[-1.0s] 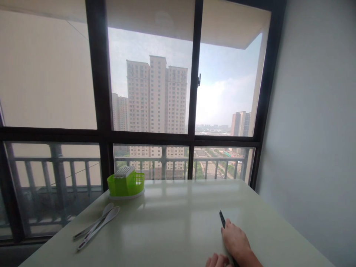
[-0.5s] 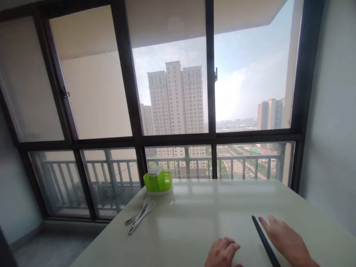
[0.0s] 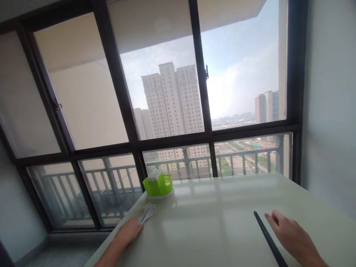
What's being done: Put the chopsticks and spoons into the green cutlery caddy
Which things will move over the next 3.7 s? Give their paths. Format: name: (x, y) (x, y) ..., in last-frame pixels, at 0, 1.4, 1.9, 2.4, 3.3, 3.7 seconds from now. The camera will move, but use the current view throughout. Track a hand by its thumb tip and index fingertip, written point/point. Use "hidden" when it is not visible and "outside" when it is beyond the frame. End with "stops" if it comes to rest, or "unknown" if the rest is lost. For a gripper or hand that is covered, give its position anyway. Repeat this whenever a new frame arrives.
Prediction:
green cutlery caddy: (159, 186) (159, 186) (160, 185) (184, 184) (236, 184) (232, 185)
white spoon: (146, 216) (251, 253) (244, 240) stops
white spoon: (144, 213) (239, 246) (234, 232) stops
left hand: (141, 225)/(139, 226) outside/(230, 244) (158, 187)/(148, 180) unknown
right hand: (267, 215)/(275, 228) (228, 224)/(228, 220) (275, 202)/(272, 200) (271, 202)/(268, 197) (268, 205)/(264, 201) (260, 224)/(266, 228)

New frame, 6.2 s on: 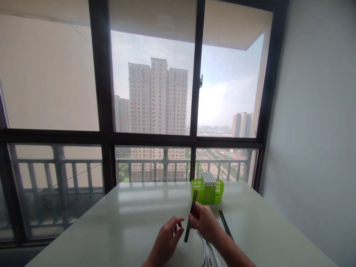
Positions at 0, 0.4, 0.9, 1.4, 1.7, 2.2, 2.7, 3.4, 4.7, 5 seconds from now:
pair of black chopsticks: (190, 217) (187, 220) (184, 217) (192, 169) (196, 179) (197, 177) stops
pair of black chopsticks: (229, 234) (229, 234) (229, 234) (229, 234) (229, 234) (229, 234) (229, 234) (231, 237) (185, 216) (191, 192)
left hand: (184, 228)/(185, 225) (185, 234)/(184, 239) (185, 235)/(185, 238) (179, 222)/(182, 224) (179, 222)/(181, 228) (179, 222)/(179, 228) (179, 222)/(179, 228) (179, 220)/(177, 226) (184, 229)/(184, 236) (183, 226)/(183, 223)
right hand: (192, 217)/(191, 216) (188, 221)/(187, 219) (189, 199)/(191, 201) (202, 157)/(203, 159) (199, 171)/(200, 172) (197, 170)/(200, 171) unknown

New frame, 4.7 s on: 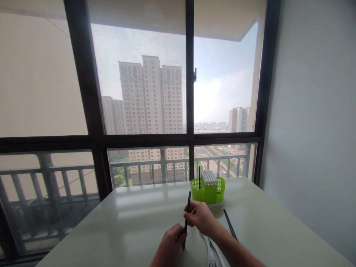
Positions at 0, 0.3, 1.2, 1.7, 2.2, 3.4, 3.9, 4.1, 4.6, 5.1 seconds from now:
pair of black chopsticks: (186, 220) (190, 193) (200, 177) stops
pair of black chopsticks: (234, 234) (234, 234) (234, 234) (234, 234) (234, 234) (234, 234) (237, 235) (238, 233) (188, 214) (186, 200)
left hand: (186, 233)/(186, 240) (185, 230)/(185, 226) (183, 229)/(182, 236) (183, 229)/(182, 237) (183, 230)/(182, 237) (183, 229)/(182, 237) (183, 227)/(181, 234) (183, 227)/(181, 234) (184, 231)/(185, 227) (184, 230)/(185, 224)
right hand: (186, 215)/(186, 214) (192, 180)/(193, 181) (197, 173)/(199, 173) (199, 168)/(200, 171) (197, 170)/(199, 172) (202, 161)/(202, 162) (231, 227)/(230, 226) (230, 223)/(227, 221) (189, 211)/(187, 208) (190, 184)/(191, 186)

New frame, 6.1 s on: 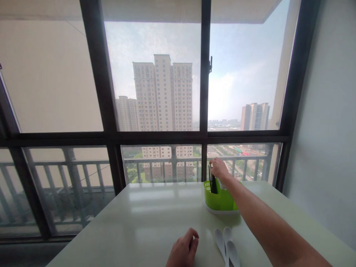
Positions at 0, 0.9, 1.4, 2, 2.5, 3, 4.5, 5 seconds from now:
white spoon: (233, 255) (228, 242) (226, 237) (201, 225) (207, 203) (215, 186) stops
white spoon: (228, 242) (228, 242) (228, 242) (228, 242) (228, 242) (228, 242) (222, 178) (212, 184)
left hand: (196, 238)/(198, 241) (196, 236)/(198, 239) (199, 240)/(197, 248) (203, 248)/(203, 240) (196, 236)/(196, 225) (195, 234)/(196, 237) (195, 233)/(195, 239) (194, 233)/(196, 242)

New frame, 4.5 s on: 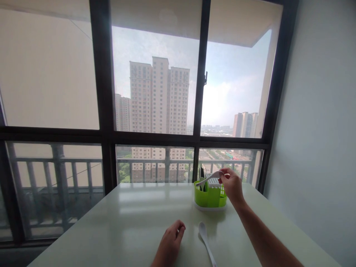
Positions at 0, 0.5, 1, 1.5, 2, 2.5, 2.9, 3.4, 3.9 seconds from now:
green cutlery caddy: (210, 195) (210, 195) (210, 195) (210, 195) (210, 195) (210, 195) (210, 195) (212, 193) (242, 188)
pair of black chopsticks: (202, 179) (202, 179) (202, 179) (202, 179) (202, 179) (202, 179) (202, 179) (202, 179) (236, 170)
pair of black chopsticks: (203, 179) (203, 179) (203, 179) (203, 179) (203, 179) (203, 179) (203, 179) (203, 179) (236, 170)
pair of black chopsticks: (200, 177) (200, 177) (200, 177) (200, 177) (200, 177) (200, 177) (200, 177) (200, 177) (230, 172)
white spoon: (202, 184) (202, 184) (202, 184) (202, 184) (202, 184) (202, 184) (202, 184) (202, 184) (236, 181)
white spoon: (210, 177) (201, 184) (202, 181) (202, 181) (202, 181) (202, 181) (202, 181) (202, 181) (232, 179)
white spoon: (206, 240) (206, 240) (206, 240) (206, 243) (199, 178) (203, 185) (202, 188) (202, 188) (236, 183)
right hand: (219, 174)/(218, 173) (204, 182)/(202, 186) (209, 192)/(203, 190) (204, 235)/(199, 230) (207, 172)/(203, 172) (201, 189)/(200, 193) (218, 171)/(217, 168) (212, 184)/(218, 175) (241, 179)/(249, 172)

